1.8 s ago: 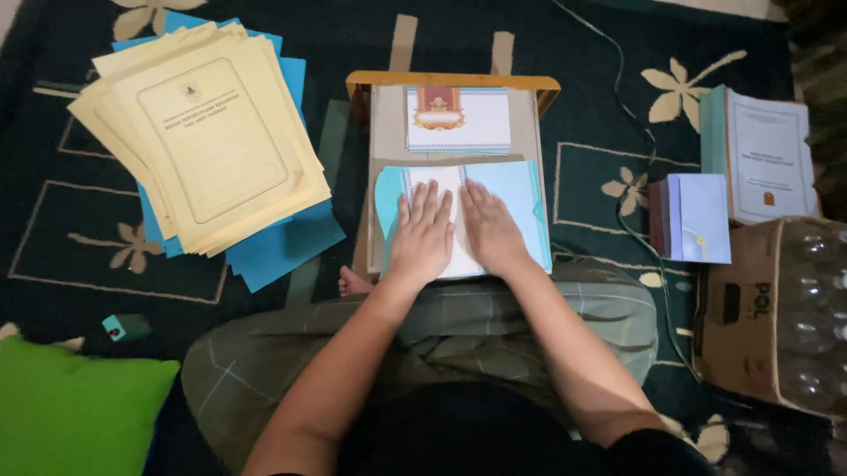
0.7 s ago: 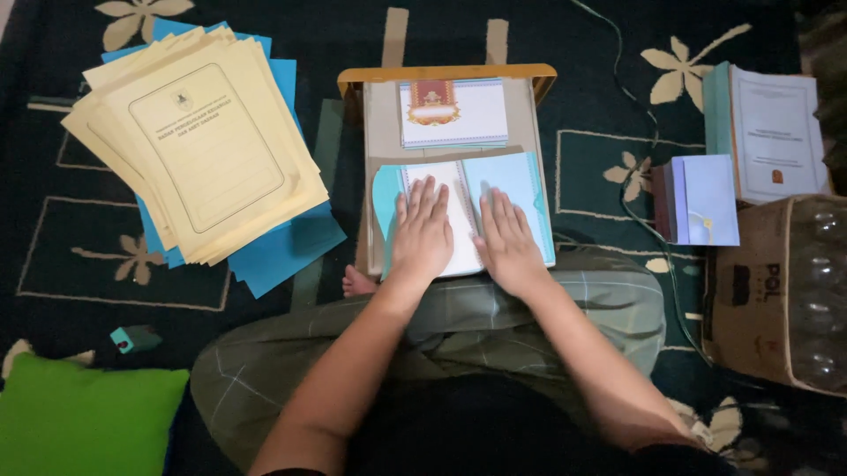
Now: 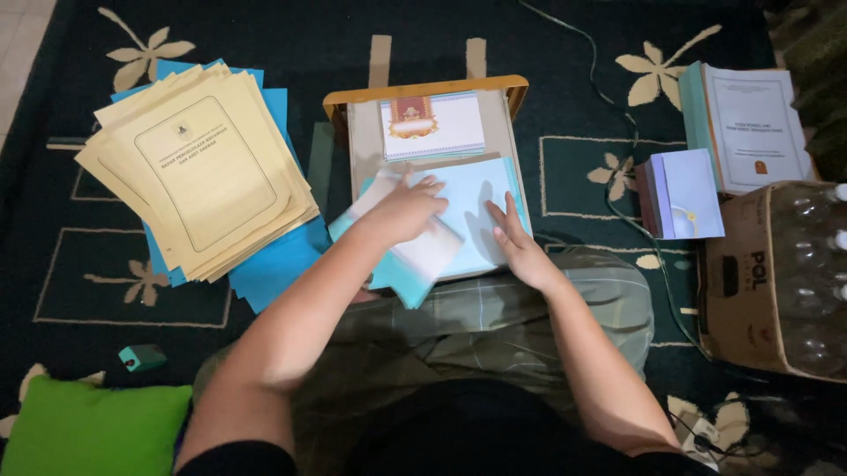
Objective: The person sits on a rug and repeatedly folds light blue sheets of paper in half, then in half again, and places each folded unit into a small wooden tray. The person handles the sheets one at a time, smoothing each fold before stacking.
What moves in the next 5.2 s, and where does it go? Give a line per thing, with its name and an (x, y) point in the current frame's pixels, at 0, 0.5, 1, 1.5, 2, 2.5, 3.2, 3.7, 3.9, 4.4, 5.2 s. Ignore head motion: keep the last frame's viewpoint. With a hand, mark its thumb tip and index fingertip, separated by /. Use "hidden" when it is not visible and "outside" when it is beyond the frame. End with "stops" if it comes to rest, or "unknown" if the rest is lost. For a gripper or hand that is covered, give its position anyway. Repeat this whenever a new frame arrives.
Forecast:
light blue invitation sheet with red emblem: (398, 238) (425, 225) (411, 236) (413, 241) (408, 241) (414, 235) (407, 237) stops
left hand: (431, 234)/(445, 217) (403, 209)/(374, 175) (436, 225)/(420, 189) (431, 231)/(415, 198) (423, 233)/(416, 203) (432, 229)/(445, 230) (424, 232)/(438, 206) (416, 222)/(422, 229) (418, 224)/(427, 218) (418, 224)/(408, 194) (448, 268)/(433, 225)
right hand: (497, 227)/(507, 192) (470, 236)/(474, 219) (454, 246)/(445, 246) (440, 203)/(414, 178) (473, 272)/(446, 245) (500, 217)/(489, 217) (459, 251)/(461, 238) (490, 221)/(476, 217) (461, 235)/(451, 234) (439, 229)/(421, 204) (469, 270)/(451, 250)

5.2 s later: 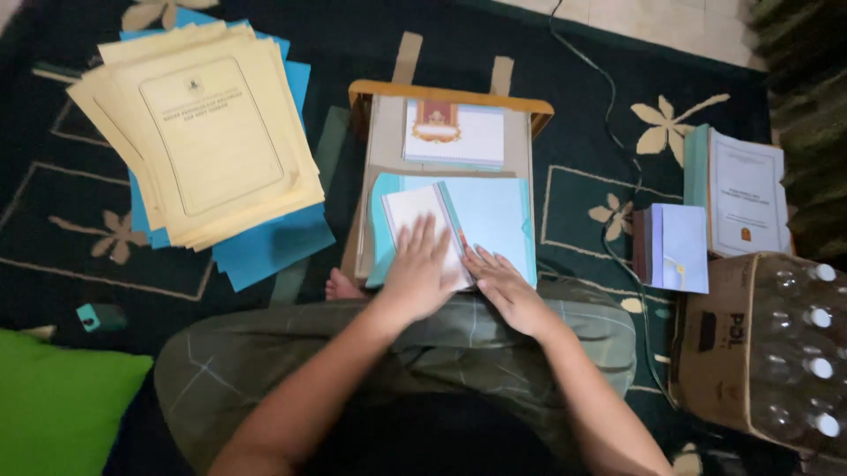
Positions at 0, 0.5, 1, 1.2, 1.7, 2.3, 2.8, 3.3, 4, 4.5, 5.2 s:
light blue invitation sheet with red emblem: (426, 238) (482, 221) (469, 123) (463, 132) (462, 131) (458, 124) stops
light blue invitation sheet with red emblem: (484, 225) (484, 225) (484, 225) (484, 225) (484, 225) (463, 242) (451, 265) (429, 265) (428, 228) stops
left hand: (454, 277)/(446, 231) (423, 237)/(426, 221) (429, 152)/(421, 131) (431, 165)/(423, 154) (432, 160)/(423, 150) (463, 237)/(468, 219) (450, 219)/(450, 216) (416, 196)/(420, 176) (439, 218)/(436, 185) (439, 217)/(436, 185) (444, 224)/(448, 194)
right hand: (479, 283)/(462, 260) (503, 260)/(516, 225) (502, 162)/(526, 127) (498, 173)/(512, 155) (496, 163)/(503, 159) (510, 264)/(536, 243) (463, 274)/(466, 239) (470, 274)/(463, 245) (449, 197)/(455, 165) (457, 267)/(464, 230) (479, 241)/(488, 206)

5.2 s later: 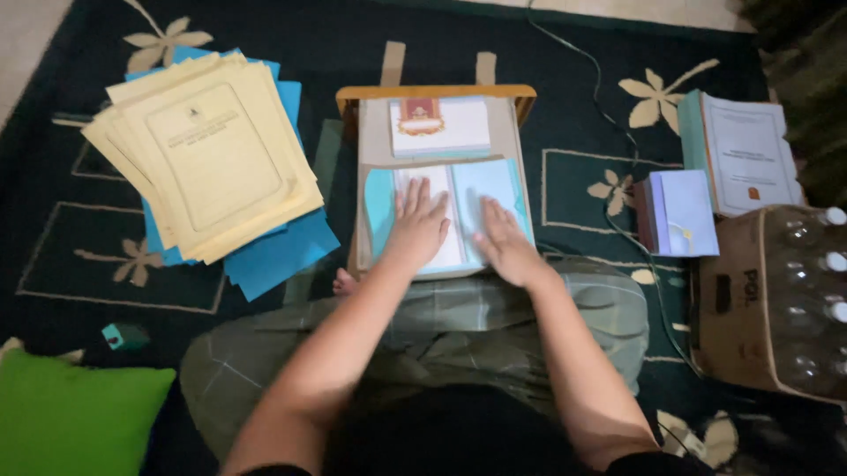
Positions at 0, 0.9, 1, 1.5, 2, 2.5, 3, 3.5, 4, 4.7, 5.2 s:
light blue invitation sheet with red emblem: (421, 219) (428, 188) (421, 191) (428, 228) (420, 232) (424, 232) (423, 226) (436, 224) (427, 223) stops
left hand: (445, 224)/(445, 195) (394, 178)/(386, 166) (395, 199)/(384, 187) (435, 216)/(435, 194) (437, 220)/(430, 190) (428, 220)/(426, 191) (431, 224)/(436, 218) (446, 222)/(461, 225) (440, 218)/(451, 209) (426, 216)/(416, 187) (437, 223)/(426, 193)
right hand: (479, 235)/(485, 201) (515, 200)/(499, 192) (472, 230)/(471, 209) (465, 231)/(469, 211) (465, 254)/(445, 226) (448, 218)/(432, 188) (497, 217)/(479, 203) (504, 209)/(488, 200) (471, 227)/(458, 227) (434, 198)/(425, 172) (462, 252)/(453, 224)

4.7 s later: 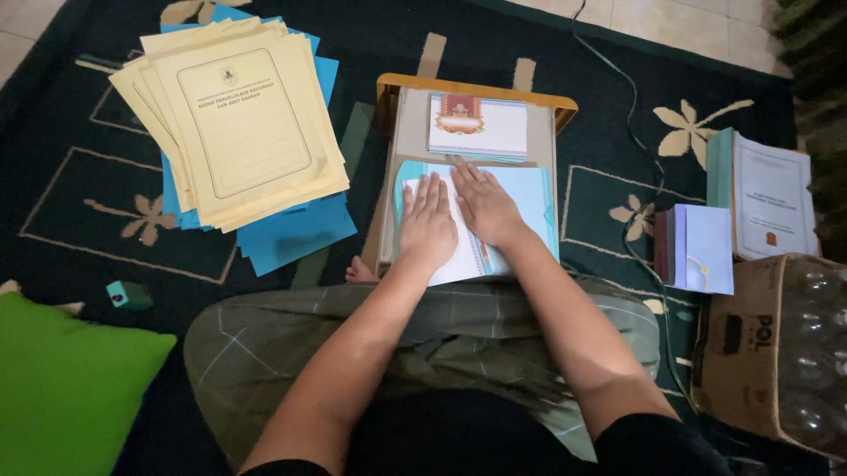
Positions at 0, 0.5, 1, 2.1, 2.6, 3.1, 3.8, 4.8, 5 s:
light blue invitation sheet with red emblem: (446, 229) (446, 226) (499, 211) (484, 135) (490, 139) (489, 142) (487, 141) (481, 135) (482, 134)
left hand: (448, 215)/(442, 184) (459, 223)/(451, 191) (457, 229)/(458, 236) (459, 164)/(444, 138) (458, 144)/(419, 110) (447, 145)/(433, 128) (441, 134)/(422, 103) (472, 170)/(447, 136) (471, 169)/(448, 137)
right hand: (461, 198)/(454, 170) (482, 257)/(476, 227) (536, 227)/(543, 201) (506, 159)/(531, 142) (526, 154)/(529, 137) (526, 150)/(529, 133) (527, 157)/(530, 143) (522, 154)/(522, 150) (516, 157)/(517, 153)

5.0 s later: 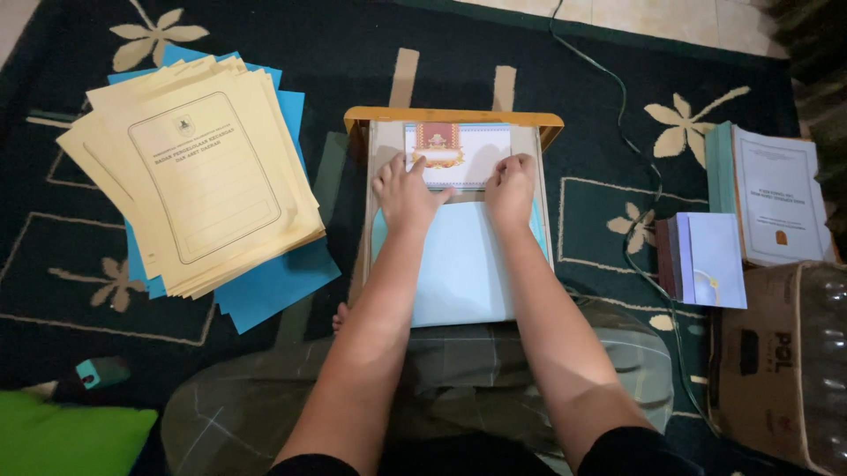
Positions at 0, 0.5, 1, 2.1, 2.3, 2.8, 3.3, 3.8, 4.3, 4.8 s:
light blue invitation sheet with teal flap: (458, 263) (458, 263) (458, 263) (458, 263) (458, 263) (458, 263) (454, 249) stops
small wooden tray table: (454, 204) (454, 204) (454, 204) (440, 221) (442, 216) (439, 217) (446, 201) stops
left hand: (451, 192)/(423, 159) (453, 192)/(405, 131) (387, 273)/(347, 243) (385, 267)/(357, 243) (386, 262)/(358, 240) (379, 274)/(352, 252) (459, 220)/(445, 193) (466, 228)/(442, 197) (463, 264)/(457, 229) (450, 217)/(444, 197)
right hand: (497, 176)/(498, 172) (492, 259)/(510, 230) (508, 273)/(530, 243) (517, 272)/(528, 242) (518, 266)/(530, 236) (516, 276)/(528, 244) (525, 273)/(537, 244) stops

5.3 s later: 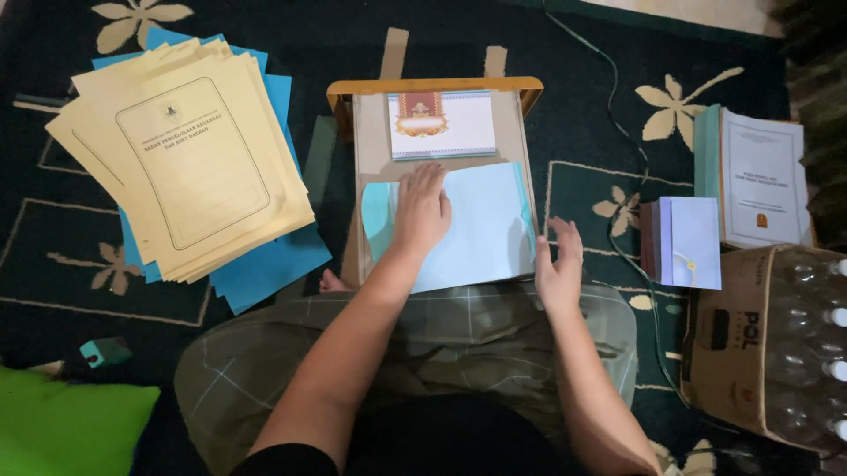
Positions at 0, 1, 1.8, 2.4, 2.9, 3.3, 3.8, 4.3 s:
light blue invitation sheet with teal flap: (450, 225) (420, 233) (422, 234) (421, 233) (417, 234) (412, 236) (407, 254) (406, 255)
left hand: (441, 191)/(446, 171) (448, 206)/(446, 180) (433, 214)/(428, 182) (435, 212)/(429, 181) (437, 255)/(469, 222) (433, 255)/(454, 215) (425, 263)/(432, 204) (420, 252)/(405, 213)
right hand: (540, 236)/(548, 220) (468, 264)/(452, 240) (462, 241)/(455, 208) (474, 258)/(469, 221) (532, 223)/(526, 199) stops

